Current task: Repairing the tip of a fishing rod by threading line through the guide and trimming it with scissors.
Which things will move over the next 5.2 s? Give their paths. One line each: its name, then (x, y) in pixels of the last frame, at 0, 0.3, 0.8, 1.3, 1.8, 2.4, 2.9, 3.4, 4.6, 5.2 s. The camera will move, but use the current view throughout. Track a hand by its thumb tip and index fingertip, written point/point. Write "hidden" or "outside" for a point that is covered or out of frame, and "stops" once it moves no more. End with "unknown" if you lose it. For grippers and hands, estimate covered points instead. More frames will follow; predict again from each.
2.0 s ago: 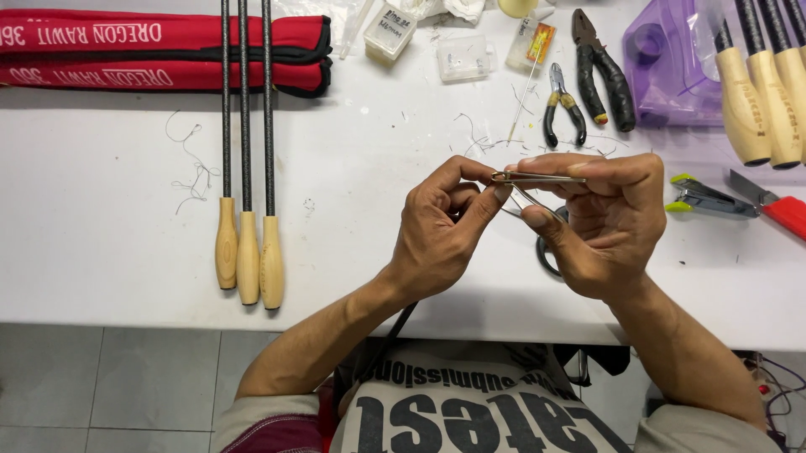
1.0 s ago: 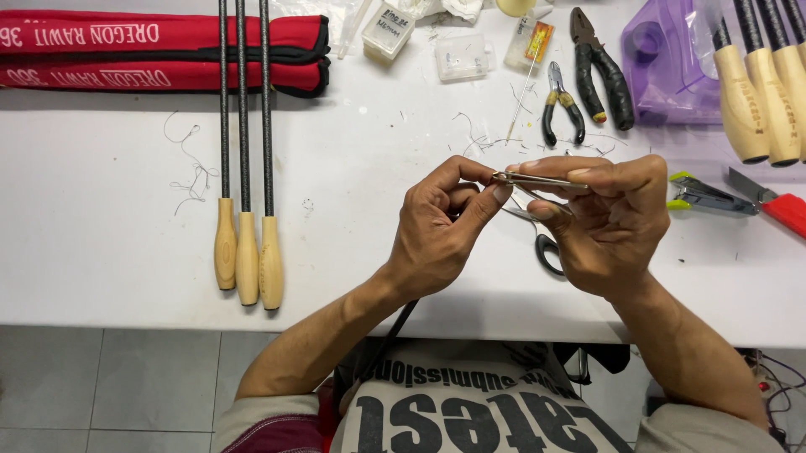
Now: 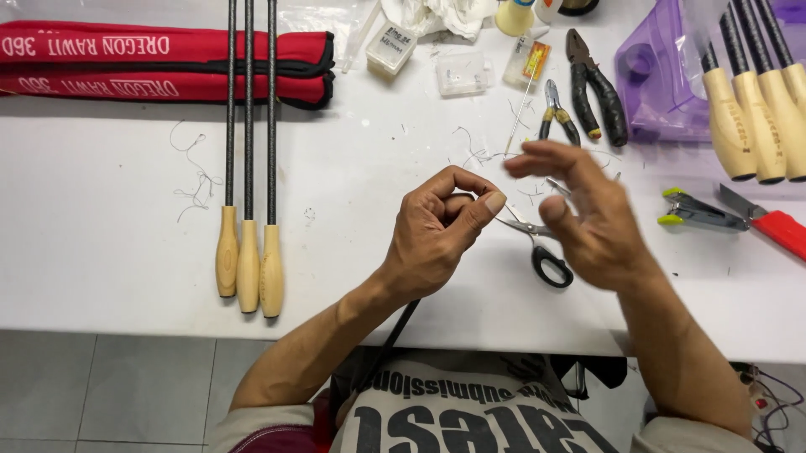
large brassy metal nail clipper: (613, 166) (627, 180) stops
left hand: (500, 201)/(495, 206) (493, 196)/(496, 193) (477, 200)/(473, 192) (475, 192)/(472, 189) (468, 185)/(478, 189) (472, 192)/(483, 190) (473, 192)/(488, 190) (483, 197)/(500, 198) (473, 191)/(489, 189) (474, 193)/(478, 186)
right hand: (546, 199)/(530, 150) (521, 206)/(504, 182) (526, 202)/(521, 202) (537, 189)/(535, 198) (539, 189)/(538, 199) (542, 191)/(539, 199) (538, 193)/(536, 200) (543, 178)/(533, 187) (523, 219)/(510, 217) (521, 211)/(515, 209)

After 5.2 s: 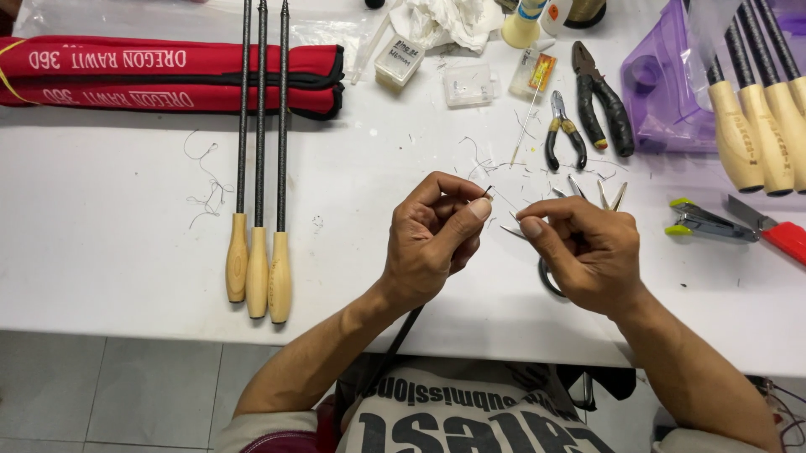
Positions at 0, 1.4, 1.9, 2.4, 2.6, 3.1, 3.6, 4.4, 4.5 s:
thin wrapping thread: (504, 200) (512, 192) (513, 185) (512, 187) (513, 191) (513, 190) (513, 194) stops
left hand: (481, 204)/(485, 197) (467, 199)/(477, 198) (460, 193)/(478, 198) (468, 202)/(478, 201) (468, 199)/(490, 202) (470, 196)/(493, 201) (474, 204)/(467, 202) (474, 199)/(484, 213) (475, 199)/(485, 213)
right hand: (527, 222)/(522, 220) (550, 203)/(557, 204) (556, 199)/(564, 201) (554, 199)/(562, 203) (552, 202)/(558, 204) (551, 205)/(557, 205) stops

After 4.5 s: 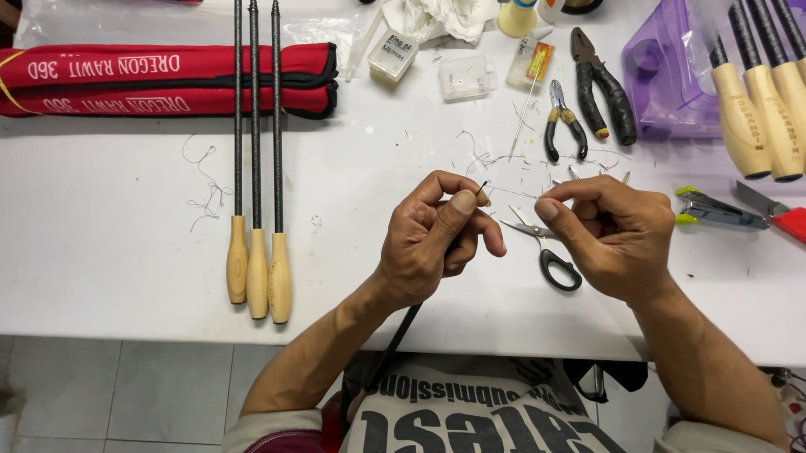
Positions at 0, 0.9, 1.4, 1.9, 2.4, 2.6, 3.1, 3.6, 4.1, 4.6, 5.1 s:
left hand: (467, 196)/(478, 210) (476, 207)/(484, 210) (467, 199)/(479, 204) (467, 198)/(484, 206) (464, 195)/(487, 208) (466, 198)/(482, 201) (464, 198)/(470, 200) (466, 196)/(487, 205) (476, 204)/(481, 195) (474, 200)/(489, 208) (474, 198)/(497, 215)

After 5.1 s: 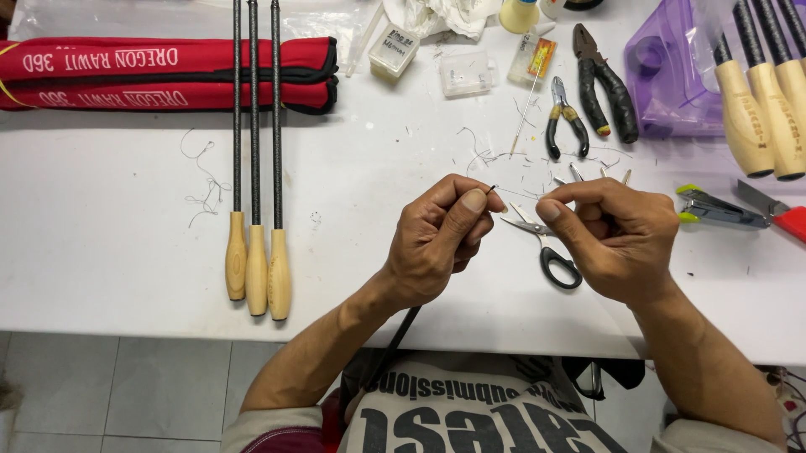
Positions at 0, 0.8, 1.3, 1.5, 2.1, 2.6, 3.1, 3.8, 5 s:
black fishing rod with thin tip: (411, 317) (410, 316) (411, 314) (412, 316) (408, 319) (404, 323) (404, 321) (404, 319) (394, 302)
thin wrapping thread: (518, 194) (513, 199) (516, 199) (516, 200) (514, 202) (514, 197) (510, 208) (509, 208) hidden
long thin metal needle: (526, 109) (526, 109) (526, 109) (526, 109) (526, 109) (526, 109) (526, 109) (526, 109) (536, 91)
left hand: (476, 196)/(498, 212) (480, 203)/(496, 206) (479, 203)/(499, 207) (481, 204)/(505, 212) (481, 205)/(503, 214) (480, 201)/(500, 209) (499, 211)/(495, 205) (494, 207)/(494, 205) (465, 178)/(463, 187)
right hand: (544, 204)/(551, 203) (540, 212)/(546, 212) (542, 214)/(549, 212) (541, 211)/(548, 211) (538, 211)/(543, 213) (543, 210)/(550, 208) (522, 218)/(527, 221) (521, 219)/(524, 222) (535, 107)/(539, 125)

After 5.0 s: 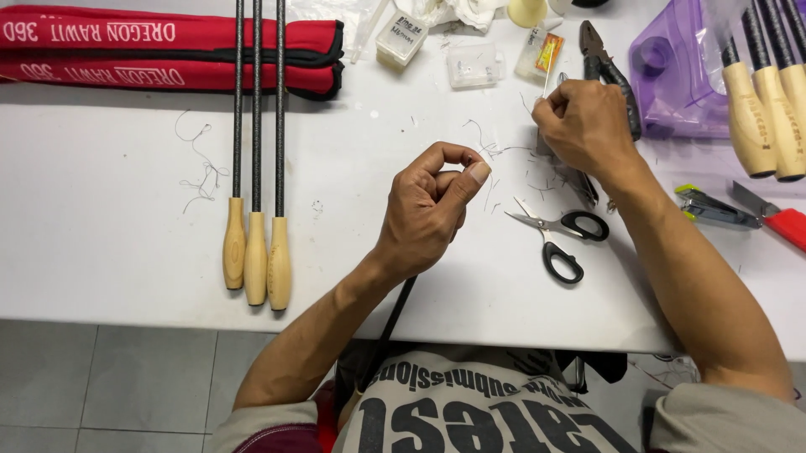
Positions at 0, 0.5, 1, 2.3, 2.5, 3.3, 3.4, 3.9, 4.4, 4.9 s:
long thin metal needle: (547, 86) (520, 83) (515, 83) (548, 191) (546, 192) (550, 189) (550, 189) (552, 135) (517, 79) (517, 80)
right hand: (543, 102)/(546, 120) (530, 88)/(532, 99) (524, 86)/(526, 99) (574, 196)/(580, 194) (572, 194)/(577, 194) (577, 192)/(580, 191) (577, 192)/(579, 191) (573, 141)/(573, 147) (528, 79)/(529, 89) (525, 79)/(528, 89)

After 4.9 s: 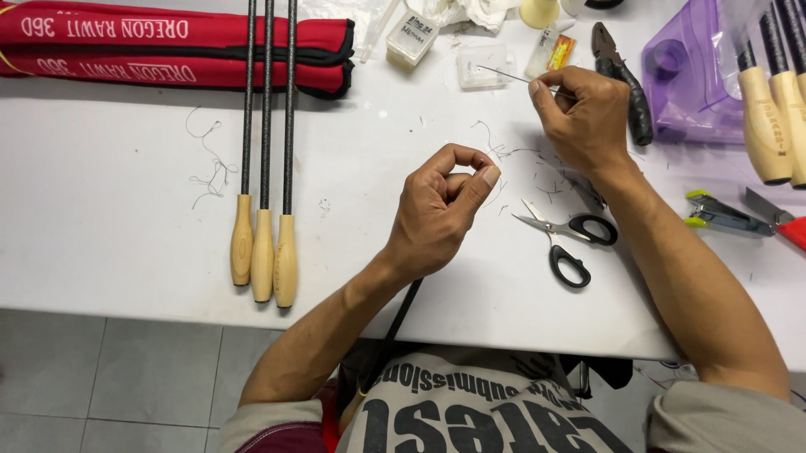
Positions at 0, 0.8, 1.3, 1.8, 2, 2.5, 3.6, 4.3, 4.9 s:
long thin metal needle: (528, 82) (543, 79) (590, 139) (592, 152) (592, 153) (584, 191) (573, 194) (570, 196) (580, 191)
left hand: (494, 172)/(490, 180) (495, 172)/(490, 181) (503, 178)/(497, 186) (500, 178)/(497, 185) (501, 178)/(496, 178) (478, 187)/(474, 158) (485, 184)/(474, 155) stops
right hand: (536, 81)/(538, 92) (554, 81)/(554, 89) (608, 146)/(607, 147) (610, 161)/(613, 162) (612, 163)/(613, 164) (610, 197)/(611, 196) (590, 200)/(594, 198) (589, 200)/(592, 199) (602, 196)/(601, 197)

